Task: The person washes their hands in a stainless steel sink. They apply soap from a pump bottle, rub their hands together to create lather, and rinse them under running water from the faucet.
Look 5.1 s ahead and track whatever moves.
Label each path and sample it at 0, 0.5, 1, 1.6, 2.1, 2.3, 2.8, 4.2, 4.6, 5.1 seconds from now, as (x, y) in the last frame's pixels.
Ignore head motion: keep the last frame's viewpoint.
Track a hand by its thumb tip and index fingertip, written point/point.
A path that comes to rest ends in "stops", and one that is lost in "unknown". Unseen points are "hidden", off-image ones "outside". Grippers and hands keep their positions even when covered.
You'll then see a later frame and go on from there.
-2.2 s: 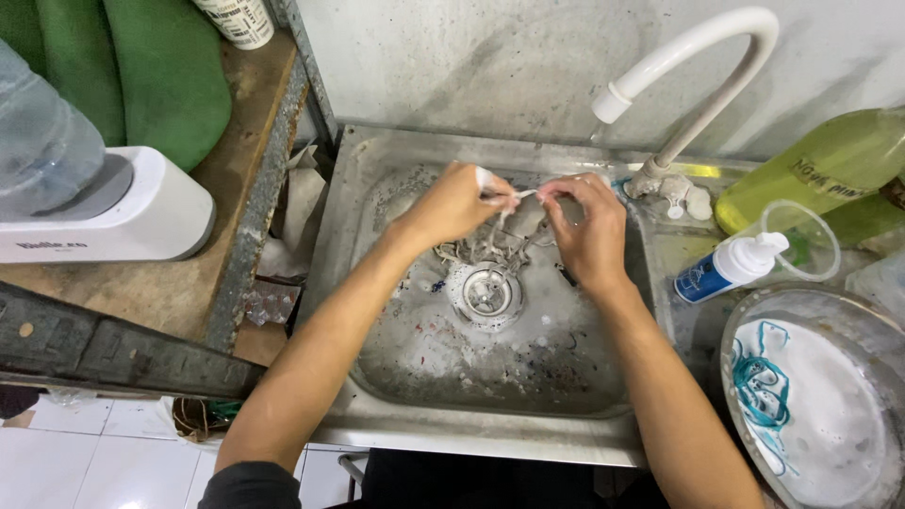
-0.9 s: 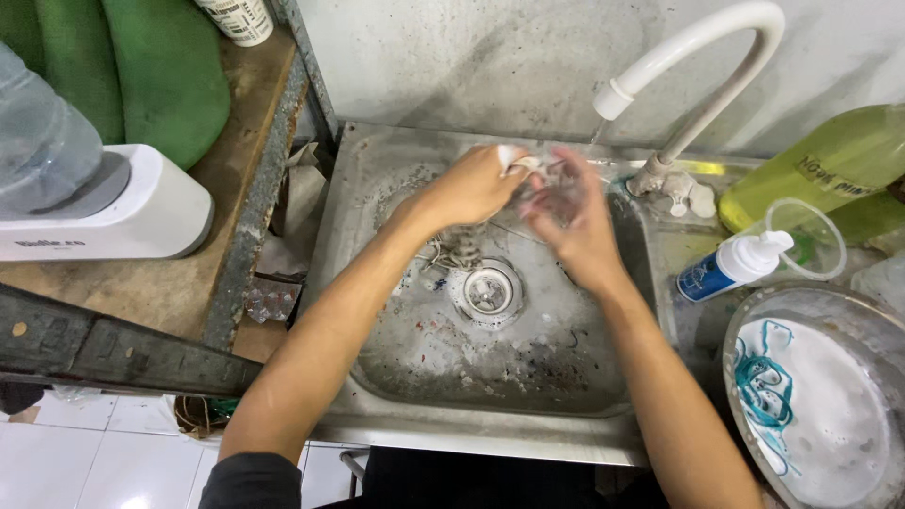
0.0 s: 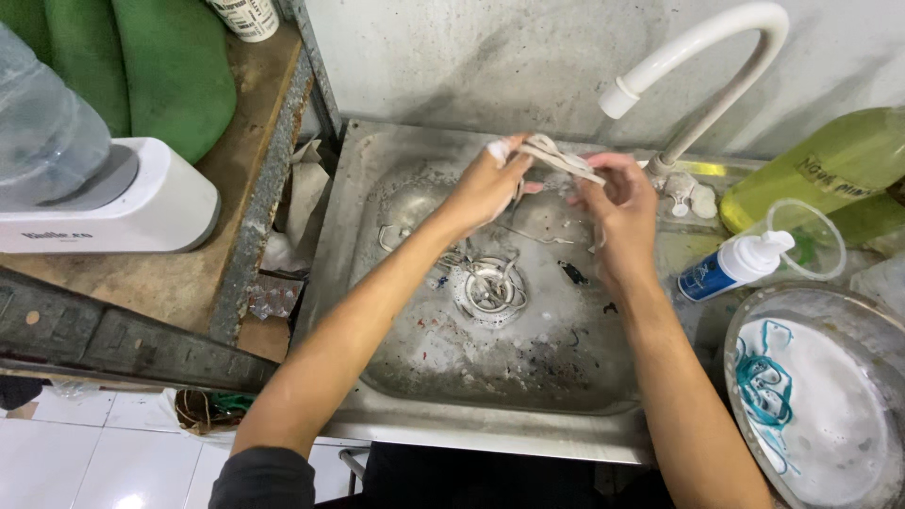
white shoelace: (554, 157) (503, 155) (515, 244) (562, 203) (535, 233) (526, 232) (517, 237) (574, 312) stops
white and blue soap pump bottle: (728, 266) (728, 266) (728, 266) (728, 266) (728, 266) (730, 264) (736, 258) (632, 326) (603, 336) (602, 334)
left hand: (534, 168)/(543, 150) (501, 118)/(522, 97) (517, 208)/(539, 217) (554, 231)/(548, 216) (528, 202)/(559, 213) (525, 210)/(545, 215) (525, 228)/(531, 205) (582, 284)/(599, 294) (569, 278)/(599, 294) (569, 272)/(604, 286)
right hand: (572, 186)/(582, 170) (543, 225)/(536, 227) (556, 194)/(567, 164) (583, 186)/(561, 191) (617, 175)/(647, 161) (724, 199)/(783, 185) (712, 245)/(771, 221) (590, 330)/(639, 276) (588, 364)/(598, 298) (601, 362)/(589, 307)

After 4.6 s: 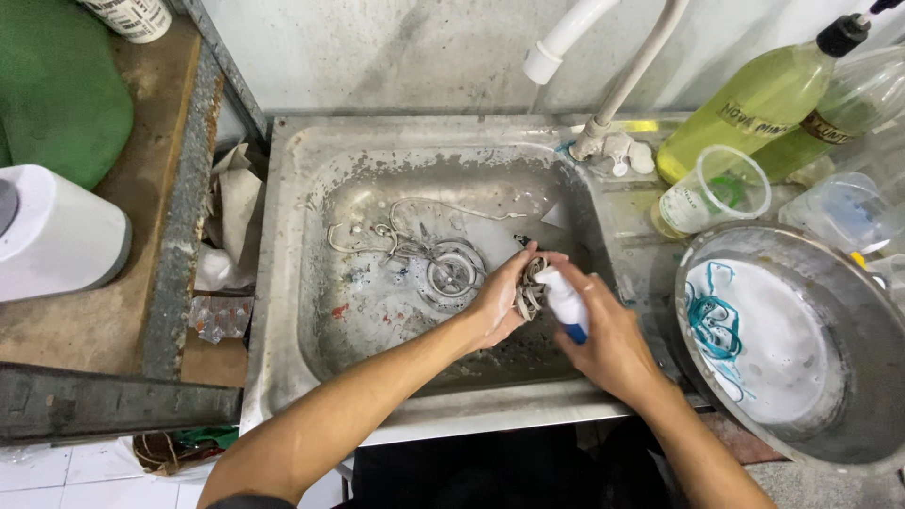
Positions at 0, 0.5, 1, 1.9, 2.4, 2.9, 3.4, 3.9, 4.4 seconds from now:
white shoelace: (530, 287) (530, 282) (526, 268) (510, 251) hidden hidden hidden hidden hidden
white and blue soap pump bottle: (566, 304) (565, 302) (608, 266) (673, 216) stops
left hand: (527, 251)/(557, 263) (526, 245)/(561, 255) (514, 233)/(550, 243) (496, 221)/(530, 227) (524, 243)/(555, 233) (481, 211)/(476, 168) (454, 213)/(491, 203) (454, 190)/(507, 188) (450, 186)/(481, 181)
right hand: (555, 333)/(556, 267) (567, 329)/(549, 277) (581, 280)/(625, 235) (634, 194)/(679, 163) (513, 228)/(504, 200) (487, 214)/(459, 175) (425, 238)/(415, 175) (425, 241)/(414, 165) (417, 236)/(410, 156)

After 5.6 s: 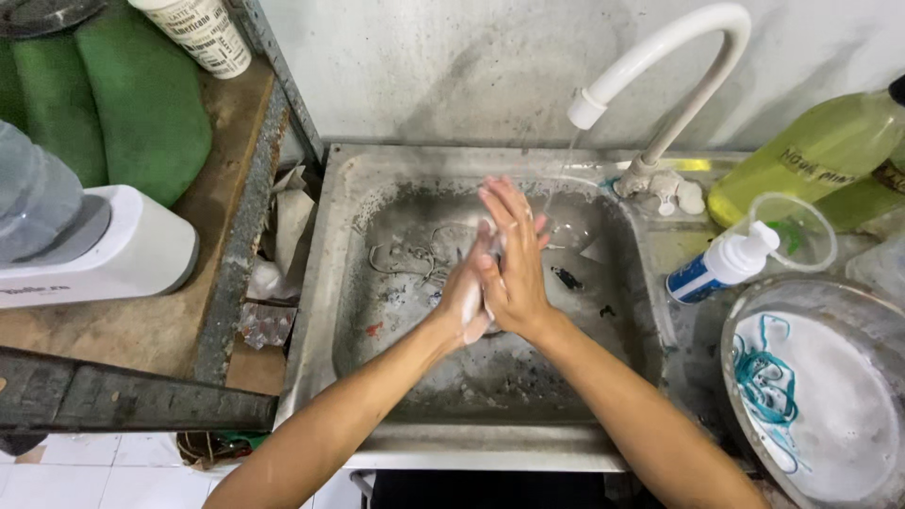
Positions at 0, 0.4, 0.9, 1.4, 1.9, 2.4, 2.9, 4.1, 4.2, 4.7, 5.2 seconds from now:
white shoelace: hidden (482, 243) (487, 262) (501, 267) (500, 269) hidden hidden hidden hidden hidden hidden
left hand: (481, 219)/(520, 211) (456, 212)/(505, 194) (477, 226)/(504, 197) (498, 247)/(508, 230) (477, 227)/(517, 231) (503, 213)/(532, 206) (565, 181)/(577, 194) (553, 177)/(558, 164) (558, 176)/(562, 163) (567, 162)/(574, 160) (554, 175)/(557, 142)
right hand: (488, 257)/(483, 193) (468, 254)/(477, 243) (485, 233)/(482, 272) (514, 221)/(510, 194) (524, 218)/(511, 219) (523, 214)/(513, 188) (559, 191)/(561, 157) (573, 171)/(580, 135) (582, 174)/(595, 138) (576, 186)/(569, 148) (545, 192)/(544, 166)

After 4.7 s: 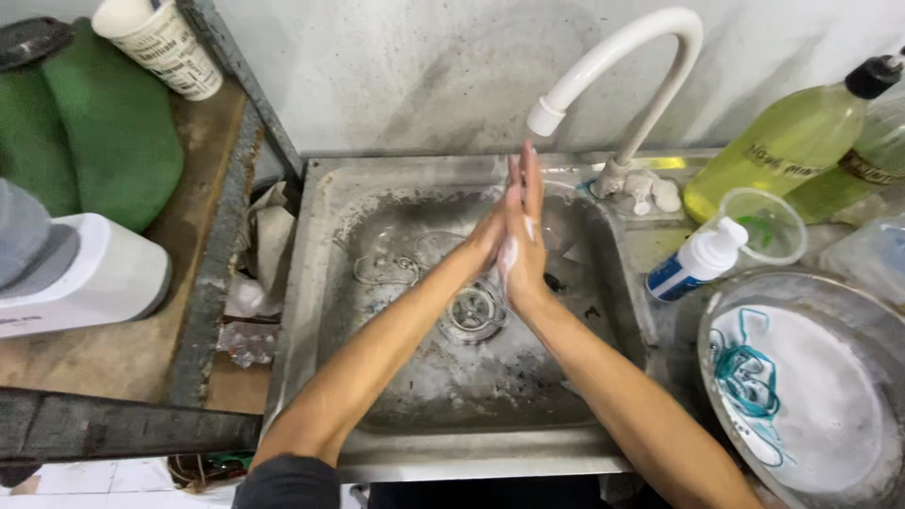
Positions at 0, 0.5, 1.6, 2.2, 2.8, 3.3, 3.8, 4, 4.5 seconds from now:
left hand: (534, 174)/(547, 170) (527, 186)/(530, 153) (531, 186)/(526, 152) (558, 186)/(553, 148) (545, 201)/(542, 160) (538, 174)/(542, 139) (519, 180)/(535, 157) (522, 177)/(531, 149) (550, 198)/(551, 175)
right hand: (549, 195)/(542, 158) (520, 203)/(518, 177) (525, 191)/(511, 216) (584, 180)/(554, 177) (574, 186)/(549, 175) (512, 210)/(525, 158) (520, 195)/(537, 144) (513, 195)/(533, 151) (527, 188)/(550, 148)

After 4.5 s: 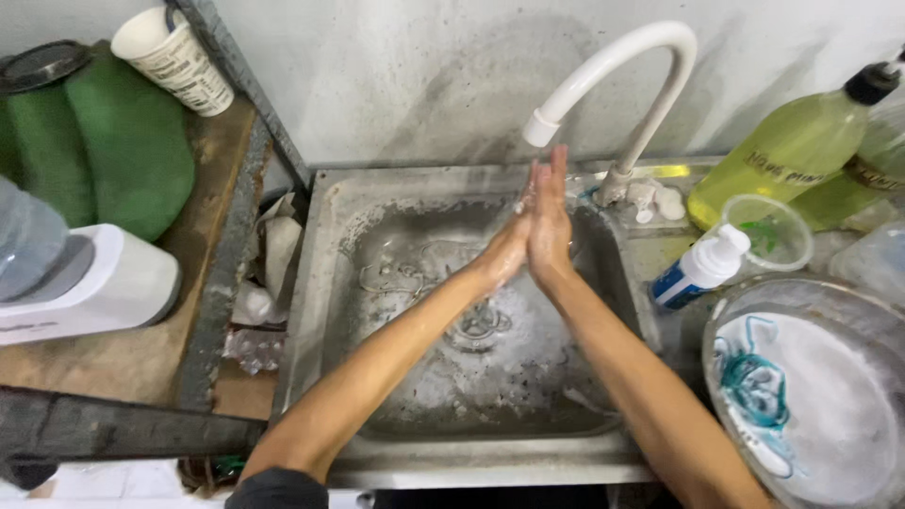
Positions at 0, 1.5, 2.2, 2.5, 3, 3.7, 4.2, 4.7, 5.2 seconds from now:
white shoelace: hidden (520, 208) (537, 208) (529, 210) (534, 196) (528, 206) (532, 202) (522, 214) (521, 207)
left hand: (540, 202)/(543, 180) (516, 190)/(519, 186) (545, 200)/(548, 196) (521, 188)/(534, 214) (534, 174)/(547, 189) (522, 188)/(527, 244) (537, 225)/(540, 211) (536, 200)/(531, 209) (531, 206)/(523, 244)
right hand: (517, 193)/(540, 153) (535, 198)/(529, 194) (567, 189)/(546, 187) (560, 193)/(540, 194) (546, 193)/(530, 199) (541, 195)/(528, 207) (559, 186)/(546, 230) (540, 191)/(520, 231) (534, 206)/(534, 245)

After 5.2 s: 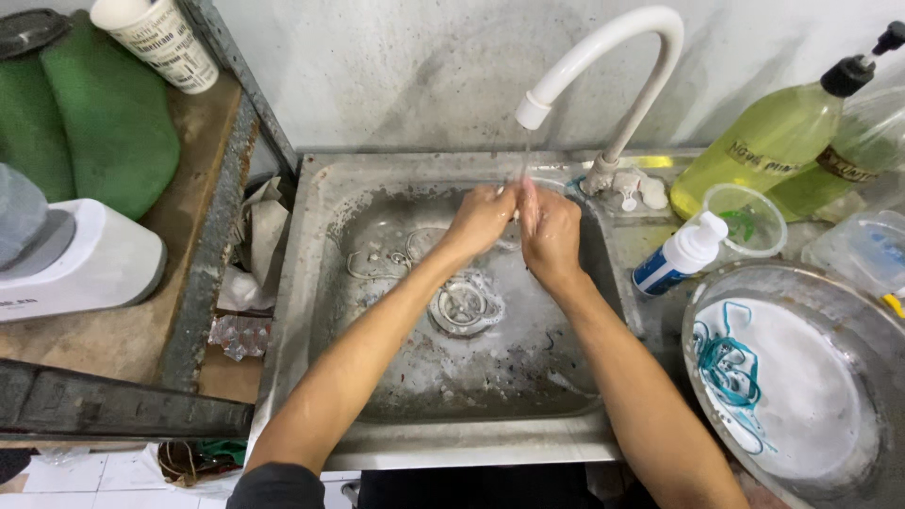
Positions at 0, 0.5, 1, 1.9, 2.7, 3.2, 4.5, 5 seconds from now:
white shoelace: (515, 189) hidden hidden (517, 199) (506, 189) hidden hidden (527, 210)
left hand: (524, 189)/(516, 227) (537, 205)/(537, 189) (526, 198)/(516, 237) (545, 201)/(533, 216) (530, 181)/(535, 207) (540, 196)/(533, 200) (526, 202)/(552, 199) (531, 191)/(550, 177)
right hand: (528, 188)/(527, 228) (546, 172)/(518, 212) (532, 180)/(522, 218) (549, 182)/(530, 186) (551, 187)/(506, 195) (541, 177)/(494, 183) (521, 195)/(527, 193) (558, 184)/(527, 200)

